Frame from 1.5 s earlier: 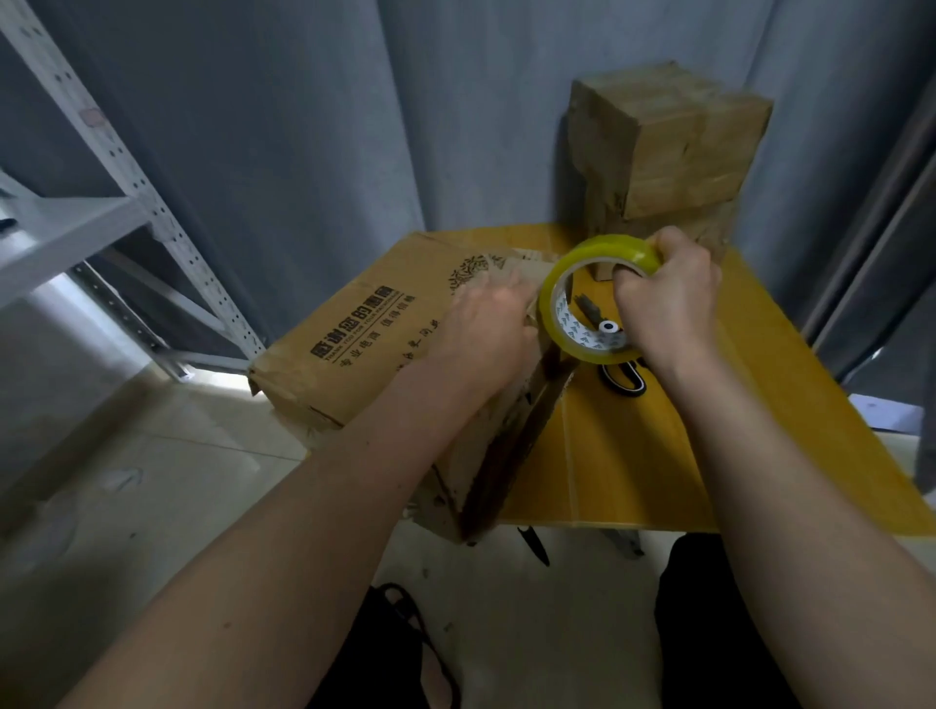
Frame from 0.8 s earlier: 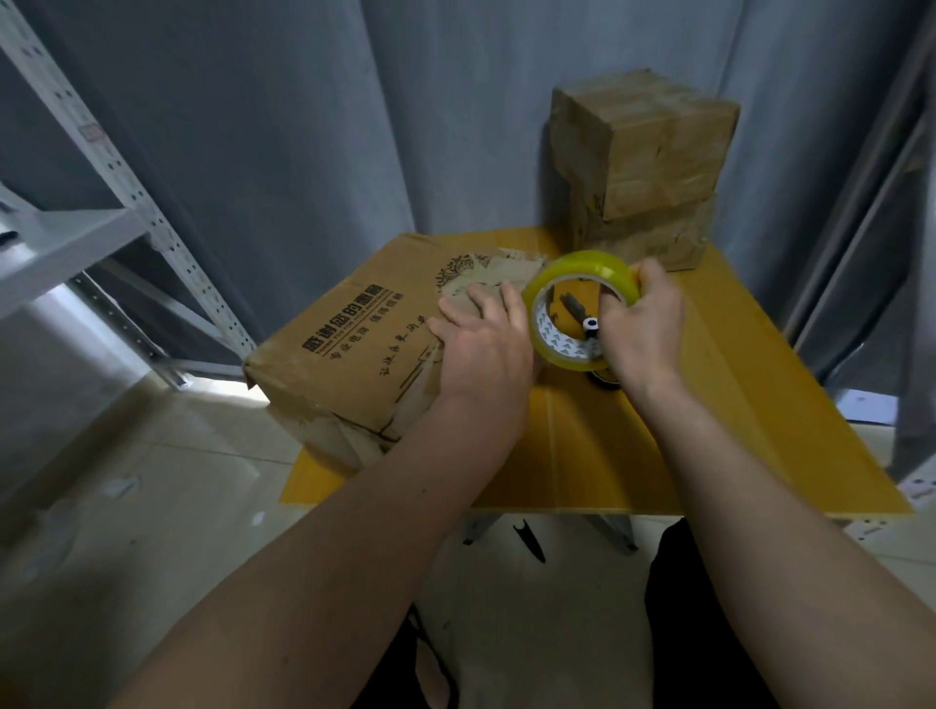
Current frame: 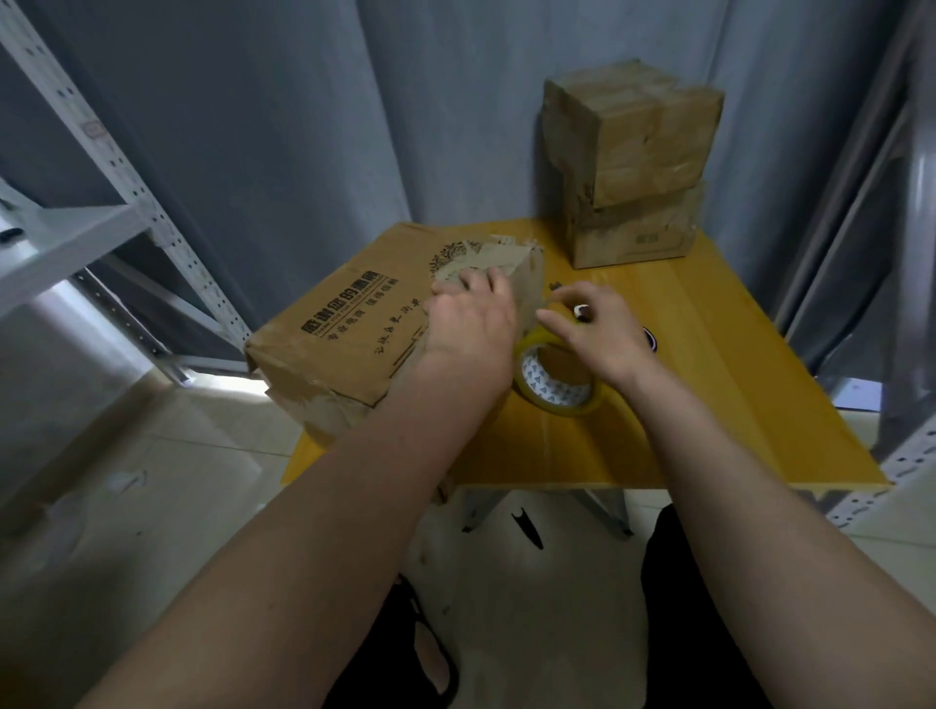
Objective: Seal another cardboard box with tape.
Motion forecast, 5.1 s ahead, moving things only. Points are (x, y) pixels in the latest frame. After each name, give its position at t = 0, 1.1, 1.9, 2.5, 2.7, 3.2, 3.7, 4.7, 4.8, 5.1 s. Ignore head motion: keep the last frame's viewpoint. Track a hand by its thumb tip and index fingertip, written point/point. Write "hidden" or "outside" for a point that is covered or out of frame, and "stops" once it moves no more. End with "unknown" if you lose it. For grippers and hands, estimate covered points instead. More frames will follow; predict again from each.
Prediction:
printed cardboard box: (392, 344) (401, 363) (442, 334) (452, 329) (454, 330) (450, 333) (449, 331) (457, 327) (458, 326) (450, 326)
yellow tape roll: (560, 371) (552, 325) (429, 157) (431, 161) (436, 163) (475, 149) (525, 155) (574, 216) stops
left hand: (495, 363)/(488, 270) (316, 340)/(340, 360) (374, 394)/(386, 409) (466, 237)/(434, 202) (473, 225)/(400, 195) (468, 235)/(390, 198) (473, 238)/(402, 204) (517, 234)/(457, 214) (524, 232)/(491, 208) (548, 251)/(507, 205)
right hand: (530, 313)/(543, 305) (509, 347)/(519, 316) (436, 199)/(425, 103) (476, 158)/(458, 78) (458, 191)/(470, 181) (506, 134)/(511, 141) (557, 140)/(551, 134) (610, 212)/(610, 200) (612, 212)/(612, 197) (607, 219)/(606, 201)

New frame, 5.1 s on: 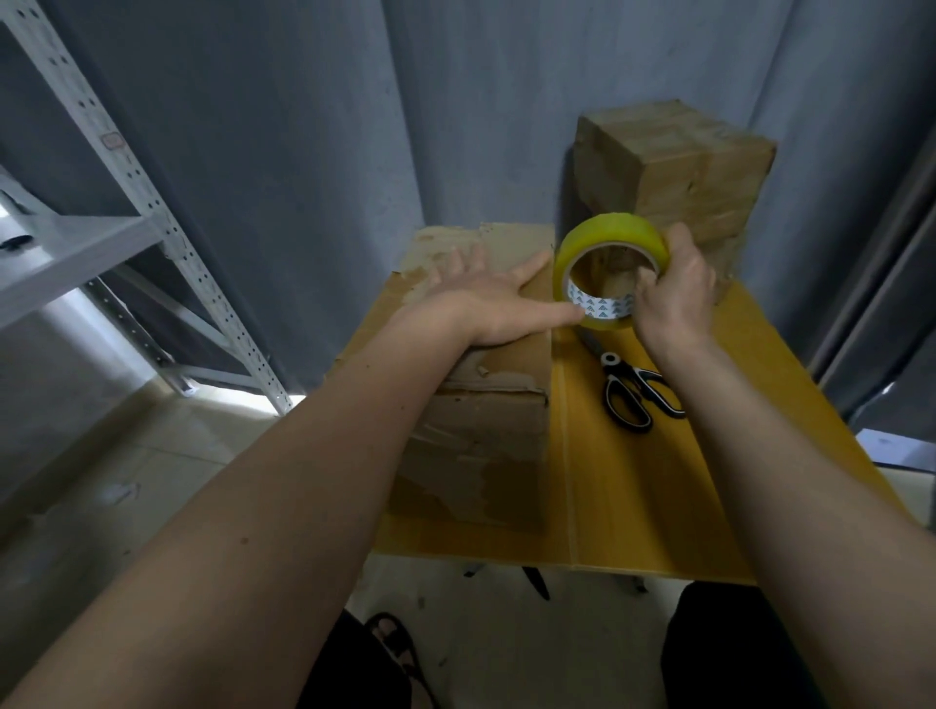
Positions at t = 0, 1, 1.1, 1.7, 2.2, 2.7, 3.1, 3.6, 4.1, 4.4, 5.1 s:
printed cardboard box: (471, 380) (473, 378) (466, 369) (460, 417) (457, 416) (466, 420) (474, 421) (478, 422) (479, 427) (477, 428) (480, 416)
yellow tape roll: (611, 270) (611, 266) (607, 231) (409, 227) (313, 303) (317, 317) (320, 328) (323, 342) (324, 340) (324, 298) (347, 252)
left hand: (586, 310)/(540, 251) (418, 281)/(426, 330) (401, 282)/(416, 332) (352, 316)/(416, 340) (446, 328)/(421, 323) (415, 338)/(413, 335) (390, 337)/(392, 327) (386, 332)/(348, 303) (391, 333)/(353, 310) (396, 337)/(367, 321) (397, 329)/(403, 328)
right hand: (648, 272)/(647, 253) (557, 290)/(543, 311) (549, 261)/(543, 286) (399, 294)/(465, 264) (365, 281)/(433, 263) (384, 297)/(387, 289) (433, 297)/(393, 279) (380, 278)/(369, 275) (303, 318)/(344, 316) (337, 319)/(342, 304) (350, 223)/(355, 227)

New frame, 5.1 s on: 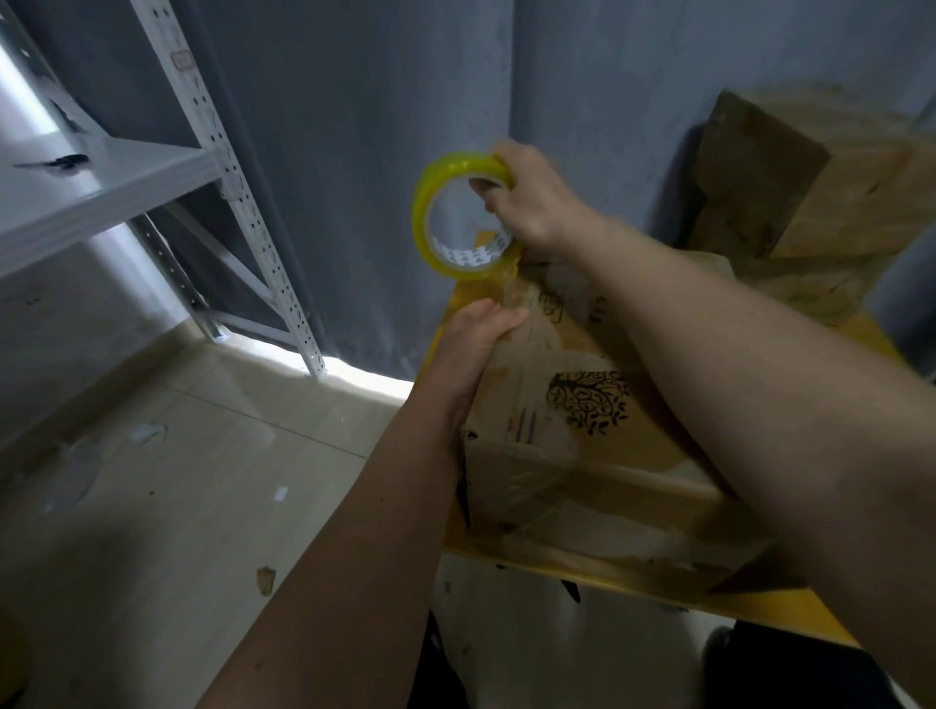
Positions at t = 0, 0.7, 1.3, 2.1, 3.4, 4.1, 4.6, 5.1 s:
printed cardboard box: (607, 424) (618, 422) (605, 425) (610, 424) (622, 428) (628, 424) (627, 425) (619, 423)
yellow tape roll: (468, 216) (569, 190) (595, 213) (674, 217) (737, 224) (817, 244) (844, 283) (833, 292)
left hand: (524, 312)/(520, 312) (525, 315)/(513, 278) (609, 294)/(549, 244) (600, 294)/(540, 246) (692, 319)/(570, 255) (700, 323)/(593, 249) (711, 325)/(606, 249) (709, 317)/(623, 252)
right hand: (478, 183)/(483, 188) (586, 177)/(585, 182) (606, 218)/(608, 215) (705, 212)/(701, 210) (766, 197)/(770, 209) (860, 227)/(858, 213) (867, 279)/(863, 265) (790, 320)/(767, 334)

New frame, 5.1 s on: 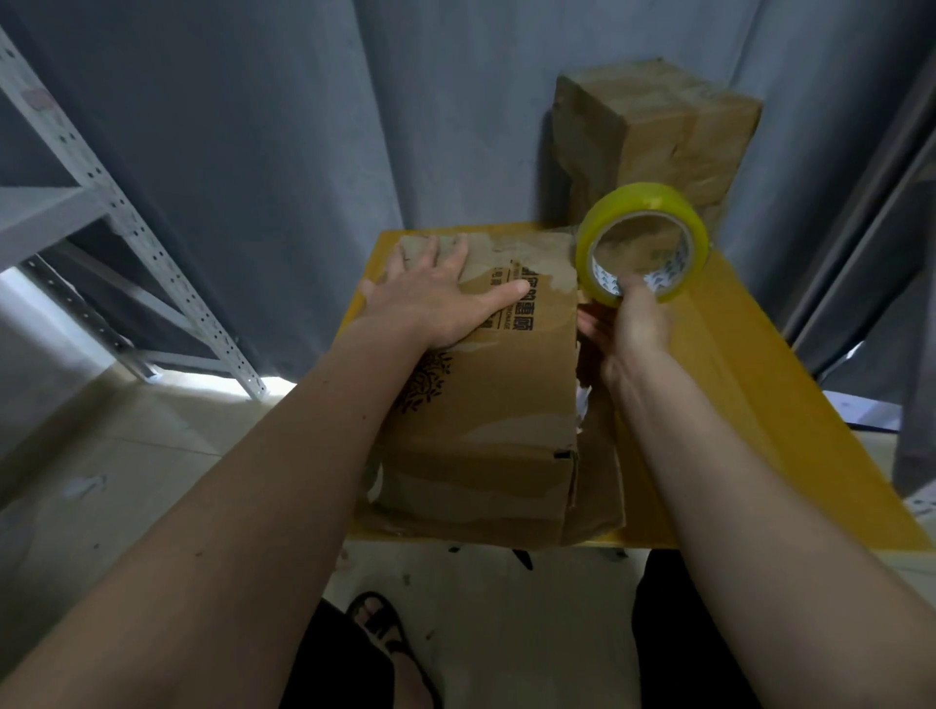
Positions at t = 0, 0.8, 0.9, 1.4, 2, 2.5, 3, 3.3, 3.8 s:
printed cardboard box: (480, 392) (467, 391) (467, 390) (456, 386) (458, 326) (490, 395) (539, 386) (523, 385) (530, 377)
yellow tape roll: (641, 246) (631, 261) (632, 265) (619, 279) (613, 132) (392, 176) (457, 149) (459, 161) (589, 155)
left hand: (527, 284)/(467, 235) (521, 282)/(459, 242) (524, 282)/(456, 241) (609, 302)/(569, 236) (390, 216)/(382, 274) (408, 233)/(443, 259) (555, 264)/(384, 197) (520, 285)/(374, 221) (537, 290)/(404, 211)
right hand: (616, 275)/(608, 291) (603, 282)/(589, 293) (607, 289)/(595, 302) (583, 306)/(573, 313) (584, 186)/(574, 203) (439, 182)/(456, 196) (482, 148)/(498, 163) (486, 154)/(493, 164) (619, 119)/(653, 141)

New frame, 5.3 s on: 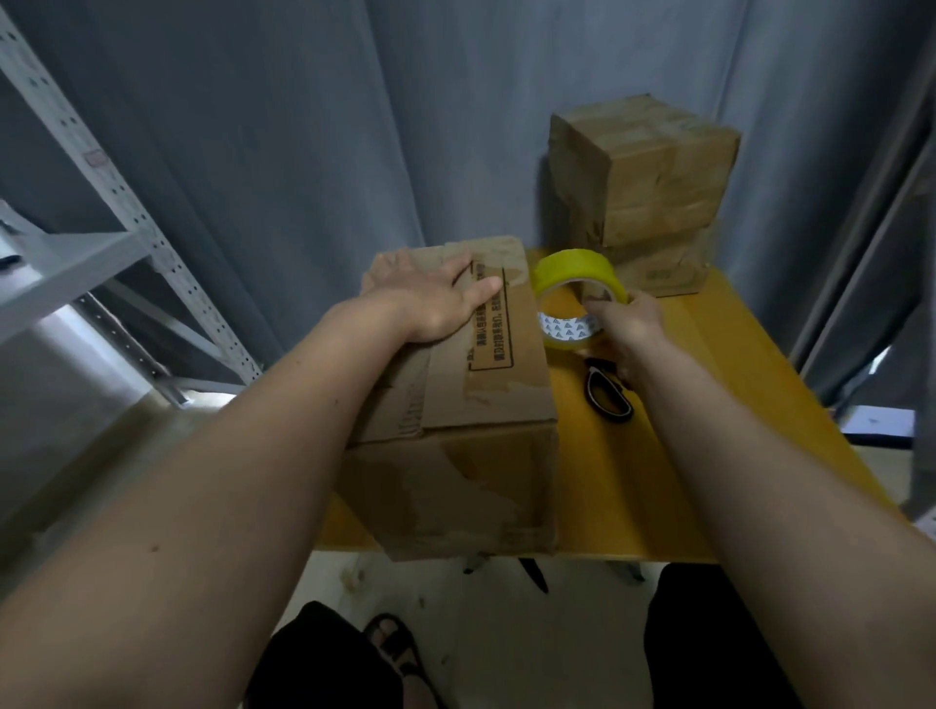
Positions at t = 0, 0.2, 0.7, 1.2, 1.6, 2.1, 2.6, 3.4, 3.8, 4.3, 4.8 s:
printed cardboard box: (456, 398) (471, 399) (464, 400) (472, 342) (465, 411) (456, 431) (445, 418) (461, 428) (487, 433) (504, 425) (514, 430)
yellow tape roll: (576, 300) (582, 299) (560, 293) (512, 160) (364, 273) (356, 278) (388, 225) (450, 240) (485, 231) (504, 232) (369, 256)
left hand: (501, 279)/(464, 253) (579, 291)/(495, 232) (530, 274)/(456, 235) (436, 178)/(388, 152) (392, 327)/(324, 303) (378, 329)/(354, 314) (386, 334)/(358, 314) (398, 347)/(342, 281) (451, 360)/(424, 300) (485, 363)/(445, 317) (505, 338)/(455, 307)
right hand: (581, 301)/(593, 305) (566, 327)/(578, 331) (534, 358)/(535, 379) (516, 273)/(528, 258) (424, 309)/(453, 281) (392, 291)/(405, 293) (422, 208)/(398, 194) (468, 226)/(476, 222) (522, 198)/(526, 195) (553, 199)/(545, 183) (544, 276)/(572, 259)

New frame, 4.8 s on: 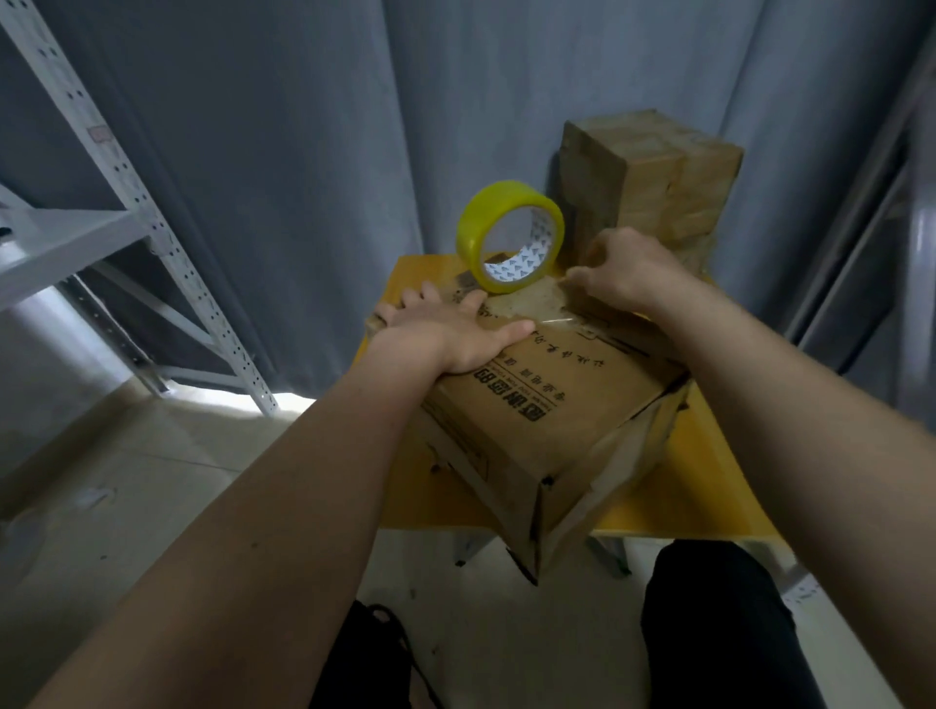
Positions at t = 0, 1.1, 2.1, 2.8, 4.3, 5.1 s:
printed cardboard box: (541, 409) (501, 360) stops
yellow tape roll: (509, 237) (509, 237) (509, 237) (400, 239) (405, 198) (397, 206)
black and white scissors: hidden (630, 361) (634, 376) (547, 302) (534, 287) (493, 277)
left hand: (532, 324)/(478, 295) (499, 306)/(398, 292) (471, 295)/(406, 312) (430, 288)/(416, 270) (431, 252)/(420, 218) (420, 253)/(410, 220)
right hand: (567, 268)/(592, 255) (624, 307)/(614, 290) (620, 359)/(635, 359) (535, 343)/(523, 287) (524, 318)/(520, 280) (480, 305)/(479, 276)

